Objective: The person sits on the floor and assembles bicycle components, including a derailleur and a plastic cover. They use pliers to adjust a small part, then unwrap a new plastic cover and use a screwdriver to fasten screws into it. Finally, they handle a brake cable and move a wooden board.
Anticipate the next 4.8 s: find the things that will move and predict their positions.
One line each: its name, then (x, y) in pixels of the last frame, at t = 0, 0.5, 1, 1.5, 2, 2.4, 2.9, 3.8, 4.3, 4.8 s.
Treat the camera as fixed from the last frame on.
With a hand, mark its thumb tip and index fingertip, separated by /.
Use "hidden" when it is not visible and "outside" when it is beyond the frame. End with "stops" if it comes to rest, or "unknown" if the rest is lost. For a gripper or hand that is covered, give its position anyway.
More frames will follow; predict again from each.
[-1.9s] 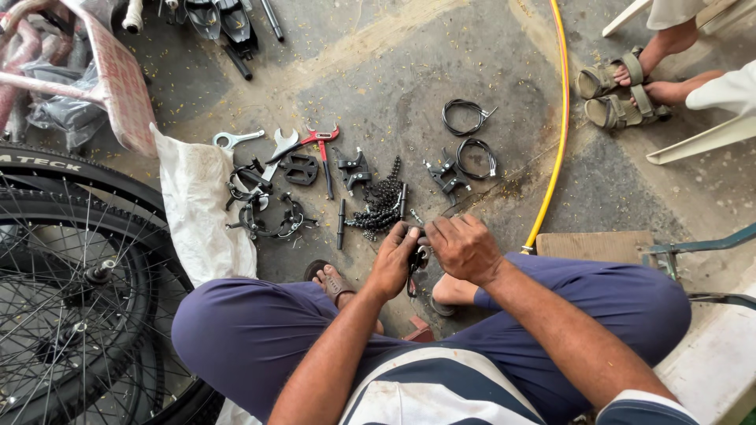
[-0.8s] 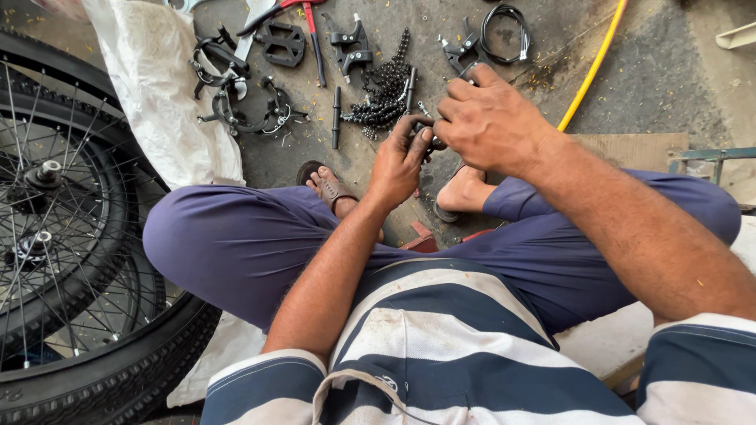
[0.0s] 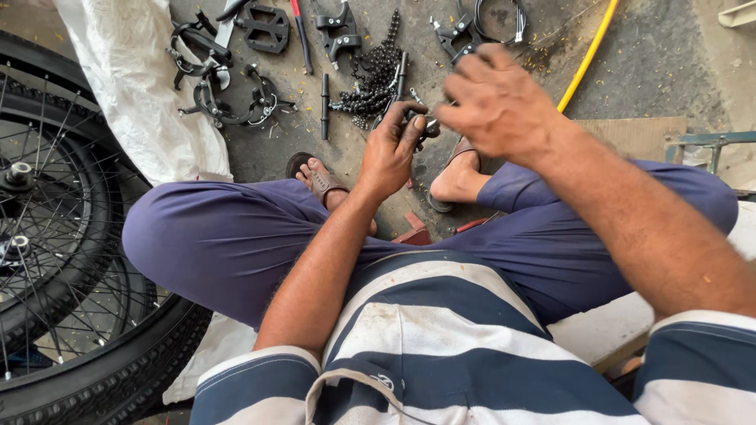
black caliper brake: (413, 123) (410, 118) (395, 115) (395, 117) (403, 117) (399, 135) (410, 129) (417, 133) (427, 195) (429, 168)
small silver spanner: (437, 122) (439, 146) (440, 140) (442, 133) (461, 118) (462, 160) (458, 155) (452, 146) (465, 184) (430, 176)
left hand: (423, 118)/(424, 111) (420, 118)/(424, 111) (428, 125)/(427, 114) (428, 128)/(427, 120) (395, 101)/(406, 96) (352, 92)/(381, 90) (357, 91)/(361, 86) (425, 153)/(420, 118) (421, 204)/(435, 187) (435, 184)/(438, 150)
right hand: (458, 122)/(456, 115) (431, 162)/(436, 165) (443, 128)/(455, 121) (464, 129)/(474, 125) (466, 132)/(469, 133) (462, 123)/(448, 116) (460, 113)/(450, 116) (450, 140)/(452, 152) (479, 185)/(483, 179) (445, 167)/(440, 156)

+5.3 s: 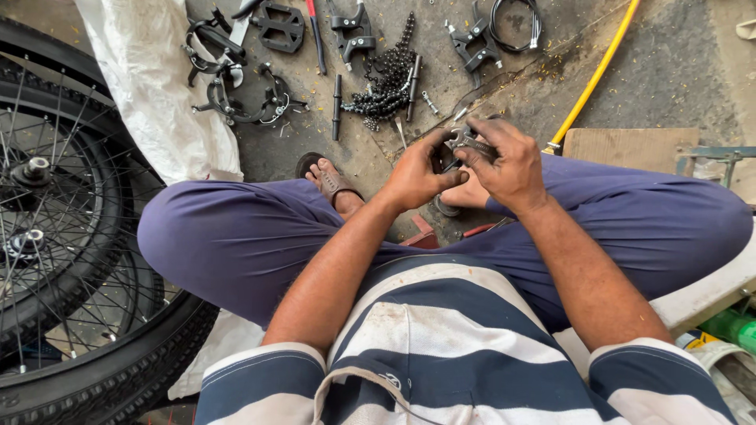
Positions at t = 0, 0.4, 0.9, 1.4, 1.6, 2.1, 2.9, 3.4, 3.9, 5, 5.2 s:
black caliper brake: (449, 156) (455, 159) (454, 158) (450, 150) (450, 152) (447, 160) (444, 163) (434, 144) (402, 132) (401, 118) (392, 116)
small silver spanner: (470, 143) (462, 138) (465, 133) (479, 144) (474, 148) (466, 164) (464, 164) (459, 139) (445, 159) (455, 128) (451, 129)
left hand: (465, 178)/(456, 134) (471, 187)/(465, 150) (473, 188)/(460, 133) (439, 125)/(458, 126) (448, 132)/(461, 131) (449, 132)/(462, 140) (441, 130)/(461, 135) (441, 124)/(452, 128) (439, 123)/(441, 119) (443, 120)/(446, 115) (437, 118)/(440, 110)
right hand: (457, 151)/(472, 118) (468, 150)/(469, 125) (468, 144)/(476, 119) (485, 149)/(488, 136) (475, 154)/(480, 152) (462, 161)/(465, 128) (456, 146)/(457, 130) (476, 144)/(475, 135) (449, 161)/(456, 148) (477, 129)/(481, 122) (463, 134)/(468, 125)

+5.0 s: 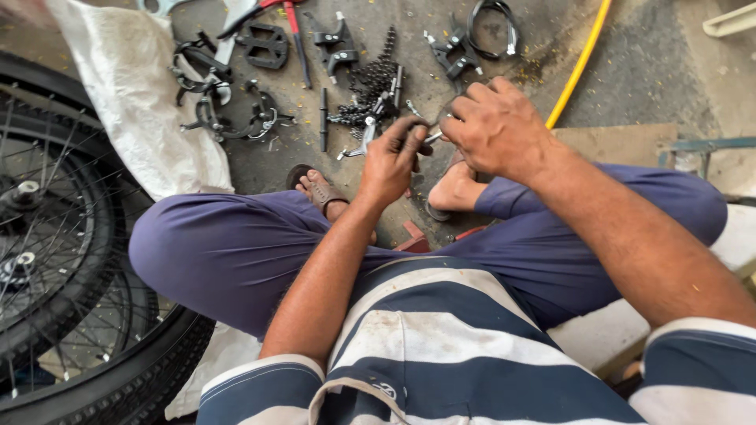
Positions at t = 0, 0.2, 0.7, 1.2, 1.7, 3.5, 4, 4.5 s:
black caliper brake: (384, 130) (374, 128) (385, 124) (377, 127) (352, 113) hidden hidden hidden
small silver spanner: (436, 137) (436, 137) (436, 136) (439, 146) (401, 145) (343, 159) stops
left hand: (425, 130)/(428, 125) (419, 128)/(422, 120) (424, 130)/(427, 123) (435, 134)/(431, 127) (392, 106)/(381, 107) unknown
right hand: (458, 137)/(463, 131) (445, 143)/(450, 134) (453, 140)/(460, 133) (451, 148)/(465, 145) (406, 151)/(421, 142) outside stops

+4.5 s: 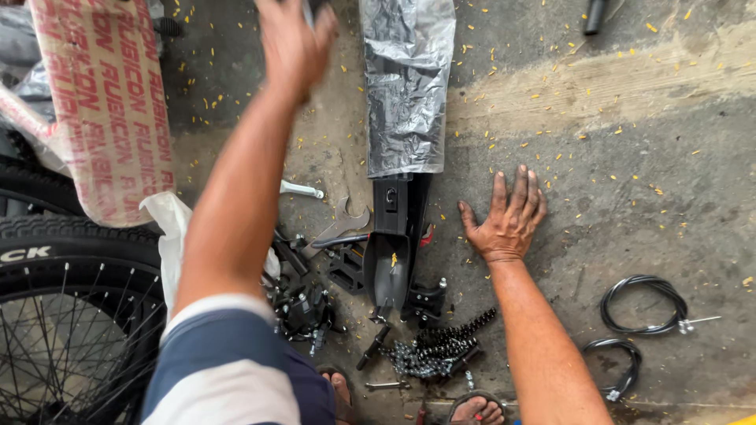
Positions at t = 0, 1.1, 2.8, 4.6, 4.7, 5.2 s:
long black plastic mudguard: hidden (424, 252) outside (451, 385) (448, 383) outside
long black plastic mudguard: (402, 171) (402, 171) outside outside stops
clear plastic bag: (406, 85) (437, 152) hidden hidden hidden outside
right hand: (457, 193)/(501, 160) (469, 198)/(494, 164) outside (452, 404)/(486, 374) (454, 398)/(493, 371) outside

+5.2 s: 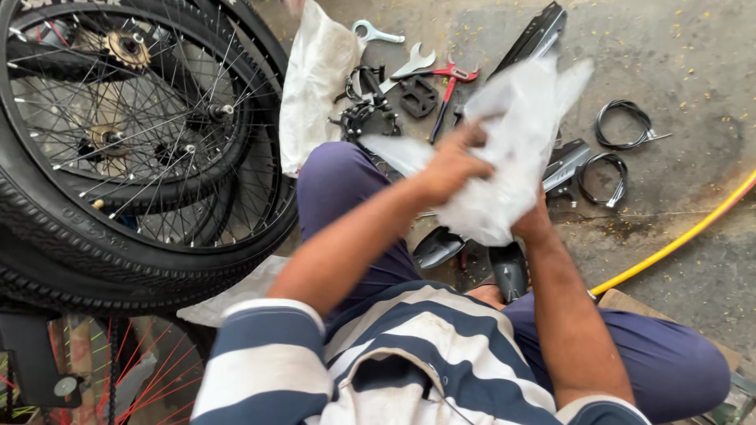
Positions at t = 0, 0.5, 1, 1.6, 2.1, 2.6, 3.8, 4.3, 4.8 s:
long black plastic mudguard: (502, 236) (502, 236) (502, 236) (502, 236) (502, 236) (502, 236) (502, 236) (496, 206) (492, 186)
clear plastic bag: (502, 153) (507, 173) (493, 210) (475, 206) (568, 246) (545, 234) (563, 142) hidden hidden
white woven sack: (317, 85) (317, 85) (317, 85) (317, 85) (317, 85) (314, 87) (494, 151) (462, 163) (229, 61)
left hand: (483, 164)/(488, 121) (490, 212)/(499, 168) (495, 206)/(505, 164) (472, 197)/(477, 178) (290, 109)/(290, 108) (297, 128)/(302, 113) (548, 110)/(559, 93) (450, 111)/(466, 106) (206, 104)/(184, 102)
right hand: (484, 187)/(534, 136) (502, 196)/(523, 151) (487, 216)/(497, 188) (507, 224)/(492, 196) (593, 236)/(593, 222) (556, 231)/(565, 210) (525, 174)/(542, 143) (474, 208)/(467, 176) (481, 239)/(538, 213)

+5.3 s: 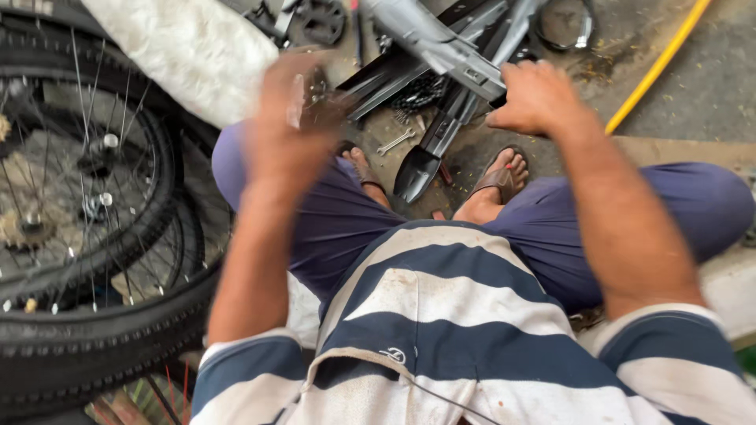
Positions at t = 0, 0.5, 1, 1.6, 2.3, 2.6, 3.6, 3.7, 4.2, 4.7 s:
long black plastic mudguard: (443, 50) (399, 30) (229, 177) (298, 131) (265, 114) (339, 140) (341, 160) (342, 157) stops
red-handled flat screwdriver: hidden hidden (566, 355) (566, 355) (566, 355) (557, 348) (499, 246) (472, 251) (469, 242) (456, 245)
left hand: (338, 123)/(315, 71) (402, 59)/(398, 51) (290, 86)/(293, 75) (296, 125)/(296, 116) (255, 115)/(260, 94) (334, 166)/(335, 130) (359, 191)/(329, 172) (359, 190)/(329, 171) (358, 187)/(331, 168) (362, 190)/(334, 174)
right hand: (491, 123)/(506, 78) (734, 191)/outside (537, 267)/(542, 270) (517, 259)/(532, 255) (445, 262)/(463, 249) (504, 324)/(523, 330) (600, 274)/(577, 243) (574, 271)/(544, 238) (567, 274)/(536, 236) (572, 260)/(523, 239)

